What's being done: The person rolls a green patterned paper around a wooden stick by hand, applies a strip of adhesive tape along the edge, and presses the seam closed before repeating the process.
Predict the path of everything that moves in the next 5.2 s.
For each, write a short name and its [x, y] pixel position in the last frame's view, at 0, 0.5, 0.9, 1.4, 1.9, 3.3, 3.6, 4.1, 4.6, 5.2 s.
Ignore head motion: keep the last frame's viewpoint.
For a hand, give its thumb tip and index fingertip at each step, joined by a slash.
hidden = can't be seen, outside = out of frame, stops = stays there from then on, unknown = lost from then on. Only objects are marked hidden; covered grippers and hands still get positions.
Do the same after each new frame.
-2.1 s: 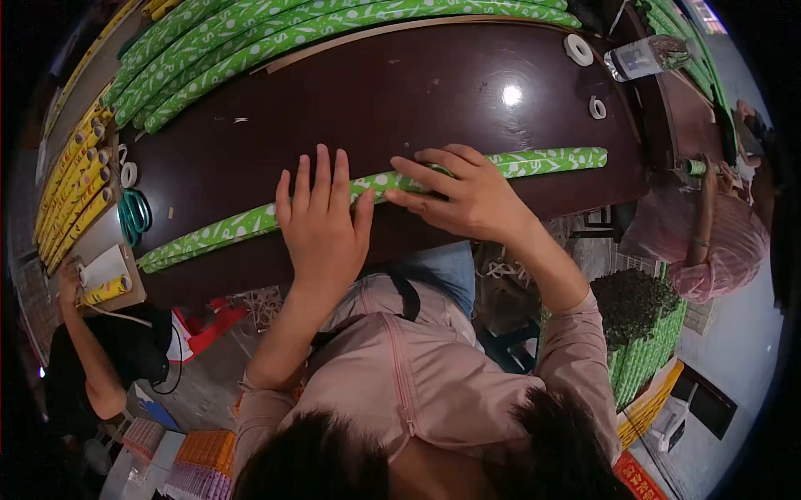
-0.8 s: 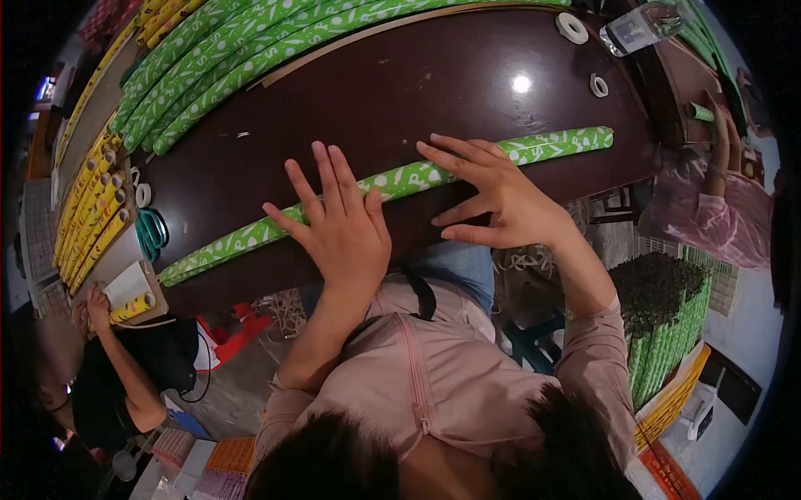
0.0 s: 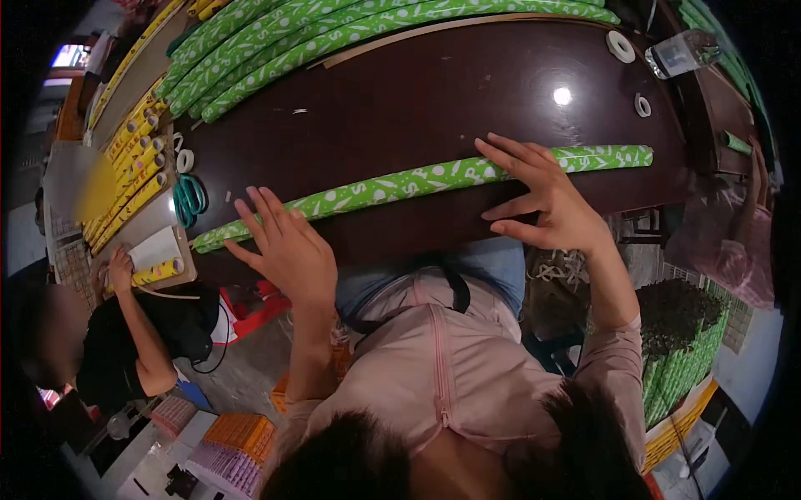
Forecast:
green patterned paper-wrapped tube: [432, 179] [379, 190] [335, 206] [315, 210] [306, 209] [332, 199] [345, 194] [373, 191] stops
left hand: [293, 213]/[263, 186] [314, 190]/[291, 162] [300, 204]/[276, 180] [293, 210]/[270, 186] [242, 225]/[202, 222] [201, 233]/[176, 227] [235, 202]/[196, 187] [267, 211]/[234, 188] [301, 209]/[274, 176] [300, 221]/[273, 178]
right hand: [502, 233]/[496, 217] [450, 194]/[441, 152] [363, 213]/[313, 197] [357, 215]/[310, 195] [361, 208]/[312, 190] [359, 208]/[305, 182] [353, 209]/[304, 190] [359, 212]/[311, 177] stops

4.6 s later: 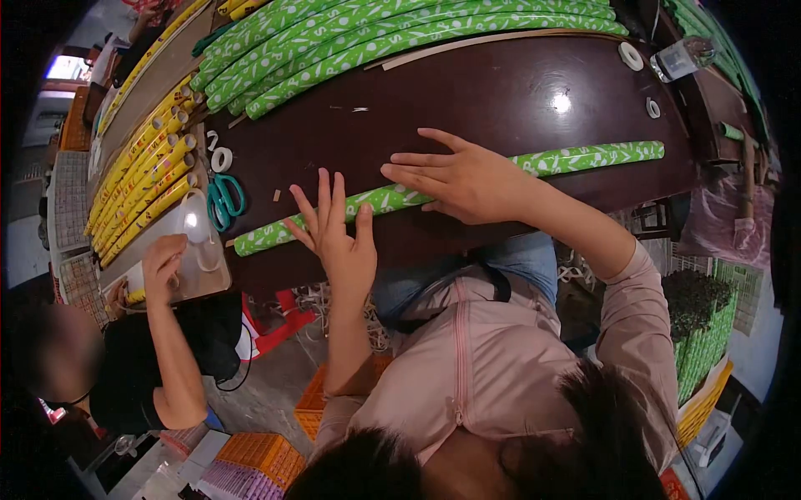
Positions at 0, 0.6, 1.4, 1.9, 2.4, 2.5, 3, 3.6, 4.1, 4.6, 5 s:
green patterned paper-wrapped tube: [448, 186] [445, 186] [574, 171] [591, 174] [533, 192] [533, 192] [536, 180] [533, 181] [535, 181] [538, 180] [565, 166]
left hand: [367, 206]/[337, 172] [365, 218]/[336, 173] [441, 123]/[420, 93] [496, 135]/[493, 102] [445, 228]/[442, 193] [445, 227]/[444, 192] [451, 216]/[452, 180] [455, 220]/[455, 181] [455, 220]/[454, 181] [457, 216]/[453, 180] [474, 223]/[471, 187]
right hand: [426, 208]/[384, 170] [426, 209]/[384, 174] [466, 217]/[428, 188] [456, 235]/[431, 210] [478, 226]/[455, 215] [480, 224]/[459, 215] [480, 217]/[471, 203] [484, 214]/[475, 209] [481, 216]/[481, 211] [472, 193]/[482, 167] [478, 204]/[480, 168]

